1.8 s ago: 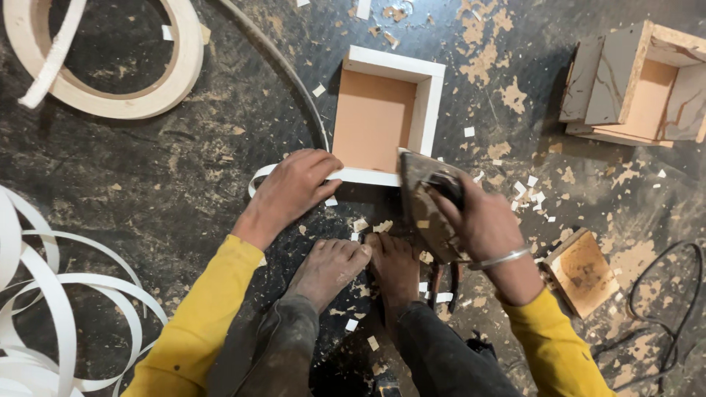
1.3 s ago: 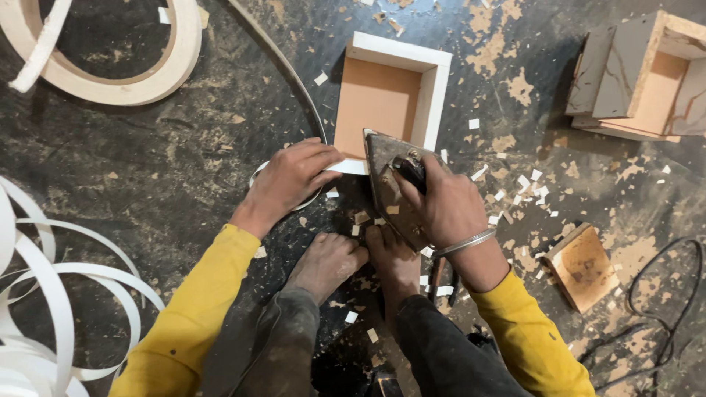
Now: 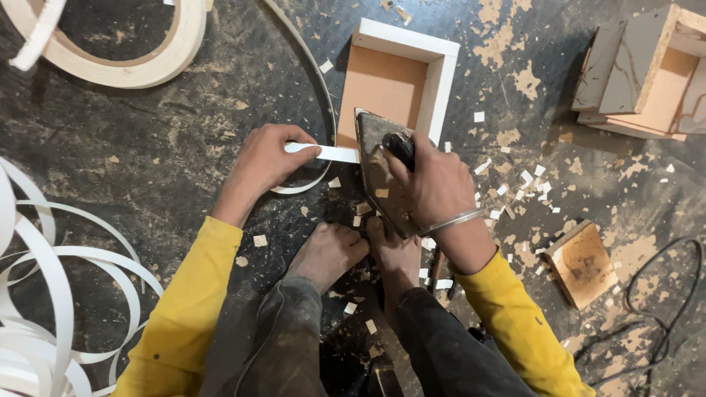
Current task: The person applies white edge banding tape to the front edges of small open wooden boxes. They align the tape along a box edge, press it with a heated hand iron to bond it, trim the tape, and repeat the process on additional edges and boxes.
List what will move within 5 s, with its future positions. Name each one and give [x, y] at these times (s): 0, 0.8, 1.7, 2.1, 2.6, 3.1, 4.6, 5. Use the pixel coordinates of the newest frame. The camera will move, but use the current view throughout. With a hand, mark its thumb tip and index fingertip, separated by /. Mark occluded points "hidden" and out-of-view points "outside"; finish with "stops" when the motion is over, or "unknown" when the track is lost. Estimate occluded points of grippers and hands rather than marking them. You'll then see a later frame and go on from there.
metal hand iron with black handle: [389, 168] [375, 165] [367, 163] [369, 164] [369, 165] [371, 167] [576, 267] [599, 287]
open wooden box with white-banded edges: [395, 95] [395, 95] [395, 95] [395, 95] [395, 95] [395, 95] [389, 102] [382, 110]
long strip of white edge banding tape: [312, 63] [311, 72] [301, 59] [305, 55] [307, 59] [287, 53] [340, 75] [340, 75]
left hand: [315, 151]/[309, 146] [333, 151]/[327, 148] [332, 144]/[327, 144] [335, 143]/[331, 146] [335, 149]/[324, 148] [341, 147]/[338, 146] [369, 178]/[378, 159] [384, 134]/[373, 128]
right hand: [385, 153]/[408, 148] [373, 154]/[401, 152] [367, 145]/[396, 144] [367, 146]/[398, 148] [366, 145]/[396, 149] [368, 146]/[398, 150] [436, 226]/[441, 208] [371, 220]/[373, 201]

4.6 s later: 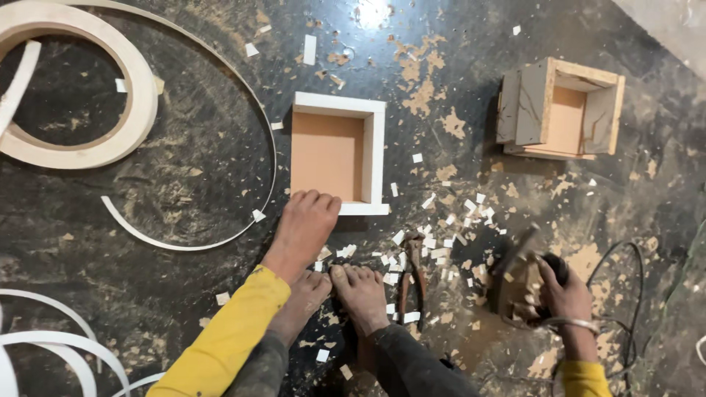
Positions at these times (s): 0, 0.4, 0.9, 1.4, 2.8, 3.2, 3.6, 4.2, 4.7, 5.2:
metal hand iron with black handle: [529, 282] [562, 302] stops
open wooden box with white-banded edges: [336, 153] [332, 161] [327, 153] [329, 158] [329, 161] [328, 163] [311, 163] stops
left hand: [329, 223]/[335, 204] [338, 181]/[327, 177] [324, 177]/[311, 176] [302, 161]/[305, 183] [285, 161]/[300, 195] [295, 166]/[300, 193] [305, 174]/[295, 188] [307, 171]/[295, 187] [308, 165]/[299, 183] [311, 170]/[300, 189]
right hand: [398, 261]/[400, 242] [338, 262]/[338, 244] [340, 182]/[361, 149] [364, 179]/[391, 151] [374, 213]/[374, 215] [371, 214]/[375, 217] [348, 217]/[355, 222] [349, 208]/[348, 212] [343, 202]/[344, 201] [350, 209]/[357, 209]

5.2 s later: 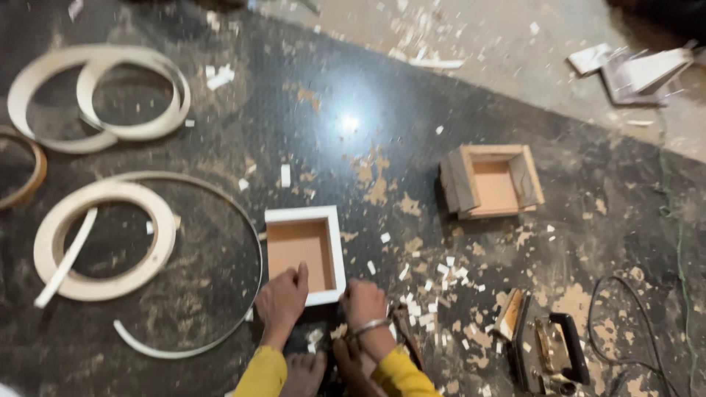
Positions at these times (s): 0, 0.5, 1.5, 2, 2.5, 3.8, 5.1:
open wooden box with marbled sides and raw edges: [494, 180] [494, 180] [494, 180] [494, 180] [494, 180] [416, 192] [311, 267]
long strip of white edge banding tape: [257, 243] [257, 243] [257, 243] [257, 243] [243, 247] [204, 256] [232, 252]
left hand: [303, 266]/[297, 285] [301, 266]/[295, 286] [311, 275]/[306, 270] [309, 264]/[302, 265] [270, 280]/[268, 281] [181, 358]/[172, 352] [177, 306]/[189, 292]
right hand: [346, 295]/[352, 294] [350, 301]/[352, 300] [346, 264]/[353, 259] [319, 261]/[333, 236] [308, 259]/[326, 230] [411, 234]/[409, 222] [380, 265]/[376, 256]

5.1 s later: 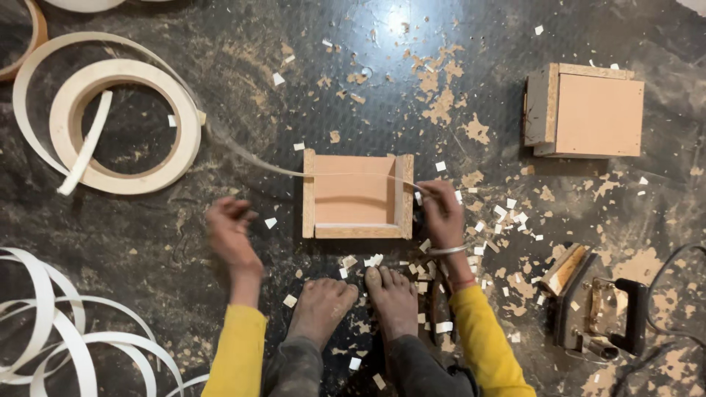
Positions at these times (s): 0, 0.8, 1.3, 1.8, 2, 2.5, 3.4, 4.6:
long strip of white edge banding tape: [265, 165] [281, 138] [225, 238] [235, 229] [242, 228] [234, 207] [234, 222] [234, 228]
left hand: [207, 209]/[219, 196] [316, 217]/[307, 184] [340, 252]/[338, 222] [362, 244]/[365, 218] [359, 243]/[365, 220] [349, 242]/[349, 224] [362, 243]/[363, 224] [361, 245]/[365, 234]
right hand: [425, 195]/[422, 184] [397, 223]/[386, 205] [367, 257]/[373, 231] [386, 243]/[390, 228] [386, 242]/[389, 228] [384, 243]/[387, 229] [388, 245]/[388, 229] [380, 285]/[380, 269]

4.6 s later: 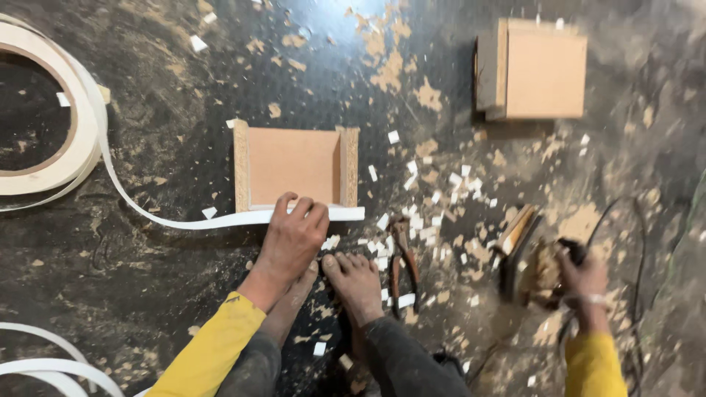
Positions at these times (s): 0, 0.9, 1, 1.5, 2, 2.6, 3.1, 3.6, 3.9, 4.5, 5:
metal hand iron with black handle: [545, 267] [397, 217] [392, 216] [346, 211] [307, 201] [255, 187] [274, 189] [323, 195] [316, 198] [313, 196] [299, 202]
long strip of white edge banding tape: [165, 223] [155, 225] [146, 224] [111, 209] [97, 205] [84, 194] [64, 224] [52, 224] [57, 219] [32, 251] [60, 211]
left hand: [317, 226]/[320, 215] [328, 216]/[324, 209] [314, 218]/[310, 209] [267, 222]/[263, 209] [249, 226]/[249, 215] [235, 224]/[234, 213] [213, 236]/[222, 218] [246, 216]/[240, 210] [244, 218]/[234, 215] [220, 211]/[217, 209] [126, 218]/[133, 204]
right hand: [342, 265]/[341, 248] [389, 210]/[402, 196] [379, 209]/[395, 196] [326, 200]/[351, 190] [278, 190]/[314, 187] [211, 192]/[254, 179] [229, 195]/[266, 177] [294, 194]/[329, 183] [292, 194]/[323, 184] [285, 193]/[321, 188] [256, 228]/[289, 198]

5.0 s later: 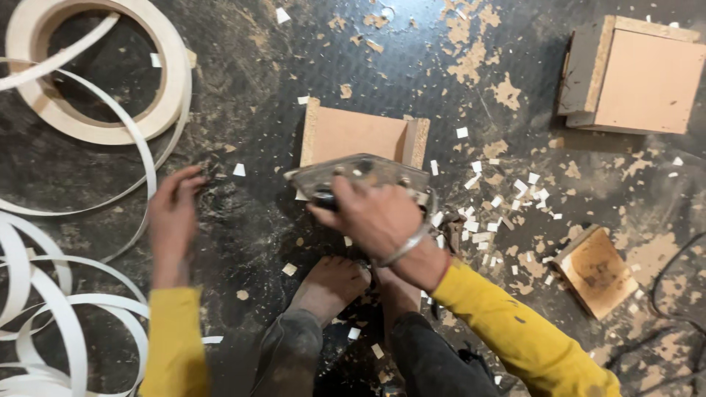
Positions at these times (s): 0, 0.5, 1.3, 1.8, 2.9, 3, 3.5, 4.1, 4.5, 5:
metal hand iron with black handle: [355, 187] [313, 190] [584, 272] [615, 272] stops
open wooden box with marbled sides and raw edges: [363, 154] [363, 154] [378, 174] [387, 177] [374, 176] [375, 177] [373, 170] [374, 172] [381, 175] [383, 174]
left hand: [192, 179]/[198, 167] [164, 192]/[170, 180] [329, 193]/[308, 160] [355, 164]/[344, 130] [329, 149]/[310, 133] [326, 154]/[310, 132] [323, 153]/[307, 138] [330, 154]/[310, 141] [344, 149]/[324, 137] [350, 147]/[330, 133]
right hand: [312, 207]/[347, 182] [242, 223]/[274, 195] [371, 268]/[367, 252] [353, 217]/[368, 191] [395, 163]/[428, 134] [342, 179]/[354, 148] [413, 161]/[447, 133] [427, 199]/[425, 200] [442, 195]/[442, 198] [450, 193]/[448, 192]

